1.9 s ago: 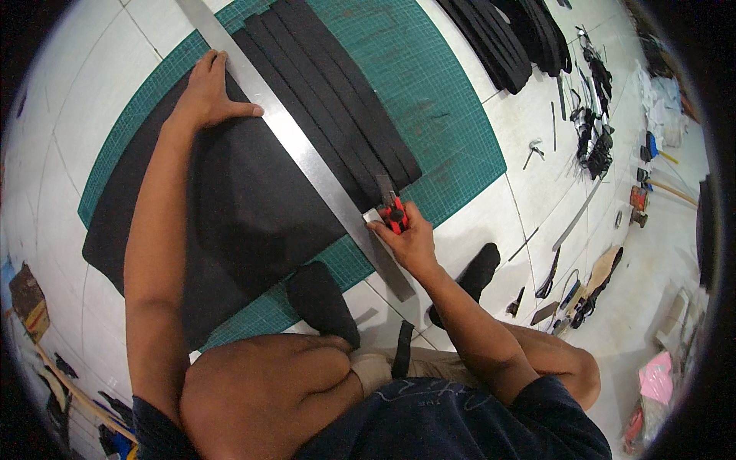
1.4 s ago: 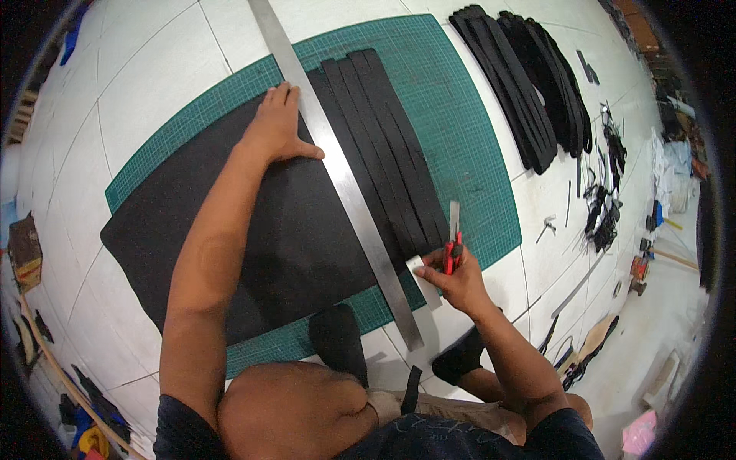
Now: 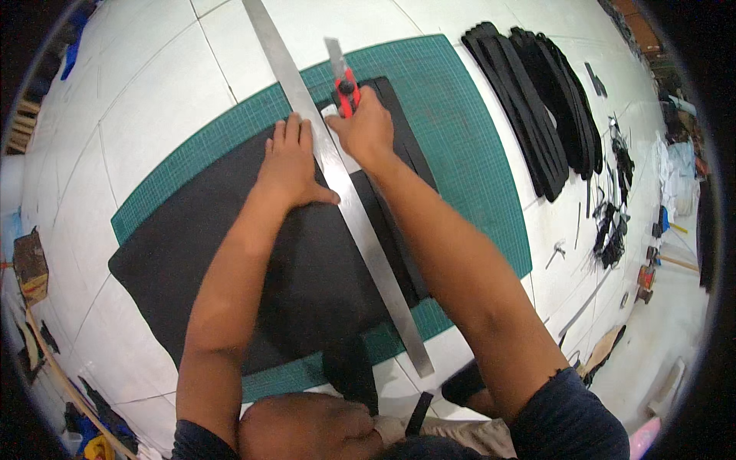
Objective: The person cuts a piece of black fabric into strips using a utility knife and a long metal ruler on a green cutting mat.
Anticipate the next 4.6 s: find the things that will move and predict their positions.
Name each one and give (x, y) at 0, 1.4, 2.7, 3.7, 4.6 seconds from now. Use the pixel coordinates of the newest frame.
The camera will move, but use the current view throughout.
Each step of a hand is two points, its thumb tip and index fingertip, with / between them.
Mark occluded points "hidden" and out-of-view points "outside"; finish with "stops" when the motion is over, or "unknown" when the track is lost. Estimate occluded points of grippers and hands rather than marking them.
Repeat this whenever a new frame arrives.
long metal ruler: (340, 186) (348, 221) (343, 201) (346, 208) (342, 208)
red utility knife: (345, 87) (427, 301) (318, 116) (423, 249) (334, 151)
small white rectangular spacer: (342, 140) (417, 318) hidden hidden hidden
right hand: (327, 121)/(354, 109) (409, 311)/(422, 301) (322, 144)/(333, 134) (425, 279)/(436, 272) (347, 186)/(355, 170)

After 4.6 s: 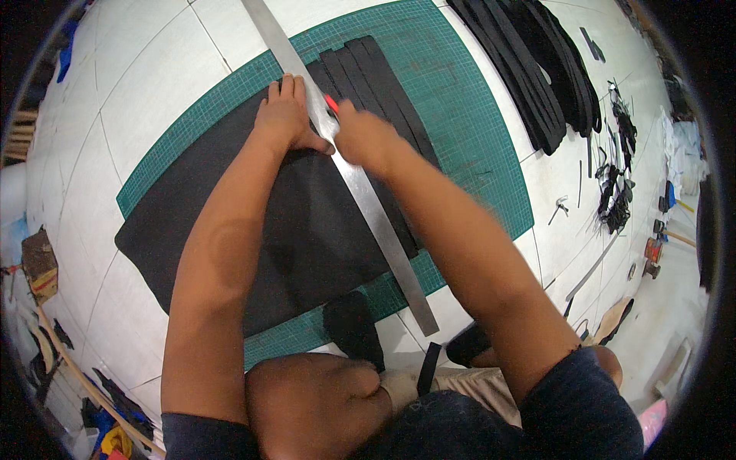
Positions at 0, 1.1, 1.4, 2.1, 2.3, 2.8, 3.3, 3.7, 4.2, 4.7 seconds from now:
long metal ruler: (343, 161) (340, 147) (337, 144) (328, 153) (331, 171) (330, 156) (322, 138) (317, 134) (337, 168) (338, 173)
red utility knife: (331, 105) (431, 287) (412, 277) (400, 288) (448, 266) (507, 221) (327, 52) (321, 61) (357, 59) (429, 260)
small white rectangular spacer: hidden (471, 267) (471, 267) (471, 267) (471, 267) (476, 242) (315, 94) (312, 96) (330, 111) (411, 279)
left hand: (325, 151)/(301, 75) (320, 63)/(312, 55) (312, 67)/(298, 54) (299, 113)/(285, 86) (303, 128)/(282, 88) (312, 153)/(284, 88) (316, 156)/(287, 89) (315, 157)/(287, 92) (313, 151)/(285, 84) unknown
right hand: (345, 137)/(353, 123) (425, 306)/(435, 300) (405, 300)/(422, 283) (396, 308)/(411, 290) (433, 274)/(452, 269) (469, 227)/(487, 225) (313, 89)/(337, 74) (312, 90)/(334, 79) (330, 101)/(355, 85) (411, 273)/(425, 265)

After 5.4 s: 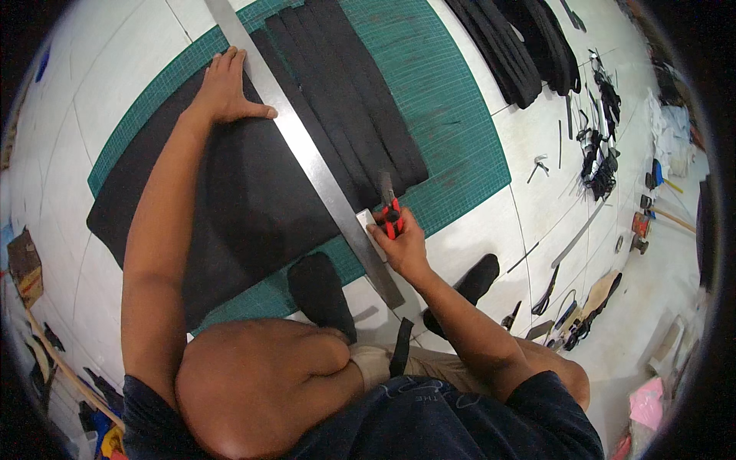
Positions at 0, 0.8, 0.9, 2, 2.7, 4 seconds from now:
long metal ruler: (299, 140) (291, 128) (295, 125) (298, 135) (297, 123) (289, 131)
red utility knife: (390, 212) (381, 126) (351, 103) (359, 210) (273, 49) (426, 229)
small white rectangular spacer: (371, 232) (407, 244) stops
left hand: (269, 114)/(238, 49) (274, 122)/(242, 51) (273, 121)/(242, 51) (273, 119)/(244, 47) (278, 122)/(247, 49) (268, 78)/(238, 43)
right hand: (371, 227)/(383, 217) (369, 145)/(385, 145) (352, 130)/(367, 129) (372, 239)/(377, 222) (280, 73)/(296, 65) (418, 254)/(429, 250)

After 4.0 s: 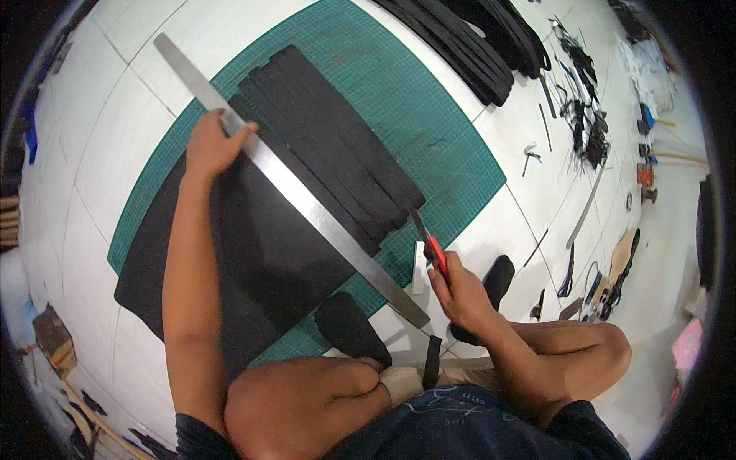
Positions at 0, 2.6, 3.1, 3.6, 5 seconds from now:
long metal ruler: (287, 184) (281, 179) (281, 175) (262, 171) (262, 166)
red utility knife: (434, 251) (346, 242) (365, 260) (369, 282) (256, 83)
small white rectangular spacer: (420, 268) (420, 268) (420, 268) (420, 268) (247, 134)
right hand: (431, 276)/(440, 269) (339, 268)/(351, 250) (363, 286)/(376, 265) (369, 297)/(377, 275) (252, 122)/(270, 101)

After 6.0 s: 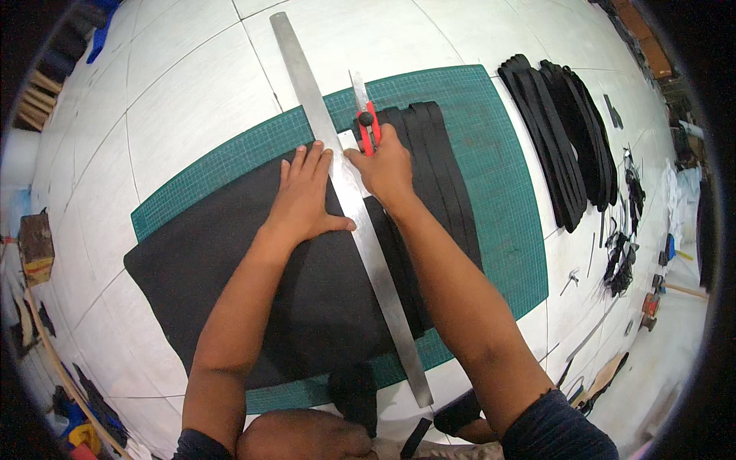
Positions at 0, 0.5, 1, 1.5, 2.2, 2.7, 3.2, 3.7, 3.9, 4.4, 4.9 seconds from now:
long metal ruler: (351, 200) (372, 258) (367, 254) (363, 246) (368, 240) (367, 240) (369, 248) (367, 240) (366, 237) (368, 243) (362, 227)
red utility knife: (366, 120) (474, 226) (439, 331) (444, 332) (349, 148) (375, 215) (438, 364) (350, 146) (347, 146) (410, 311) (457, 349)
small white rectangular spacer: (355, 164) (440, 299) (430, 357) (437, 360) (463, 394) stops
left hand: (348, 227)/(325, 151) (342, 217)/(325, 138) (336, 212)/(320, 134) (339, 217)/(322, 136) (347, 227)/(327, 142) (348, 224)/(328, 141) (343, 219)/(325, 137) unknown
right hand: (347, 152)/(372, 140) (426, 255)/(442, 242) (420, 341)/(435, 334) (431, 342)/(445, 335) (352, 174)/(364, 165) (383, 246)/(391, 232) (440, 384)/(449, 373) (353, 176)/(366, 167) (350, 173)/(360, 163) (415, 335)/(423, 325) (448, 371)/(457, 366)

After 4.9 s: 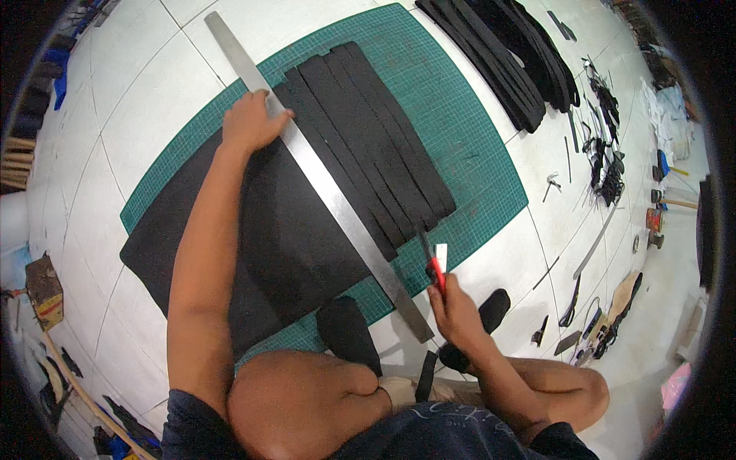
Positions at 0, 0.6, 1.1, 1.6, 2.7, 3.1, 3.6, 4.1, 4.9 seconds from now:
long metal ruler: (315, 170) (309, 170) (298, 169) (294, 170) (294, 162) (289, 157) (296, 163) (318, 197) (315, 201)
red utility knife: (435, 268) (392, 282) (379, 293) (383, 296) (301, 77) (285, 79) (280, 81) (422, 228) (399, 260)
small white rectangular spacer: (440, 260) (440, 260) (440, 260) (440, 260) (292, 125) (281, 121) (282, 120) (393, 260) (387, 278)
left hand: (291, 120)/(262, 92) (282, 84)/(273, 74) (264, 128)/(248, 108) (264, 135)/(251, 117) (287, 175)/(255, 115) (288, 176)/(256, 117) (286, 173)/(256, 116) (283, 167)/(253, 108) (277, 166)/(249, 107)
right hand: (431, 293)/(440, 287) (387, 302)/(402, 283) (380, 311)/(392, 290) (382, 312)/(394, 294) (291, 117)/(311, 96) (279, 113)/(298, 97) (274, 113)/(296, 97) (394, 251)/(409, 235) (387, 274)/(401, 268)

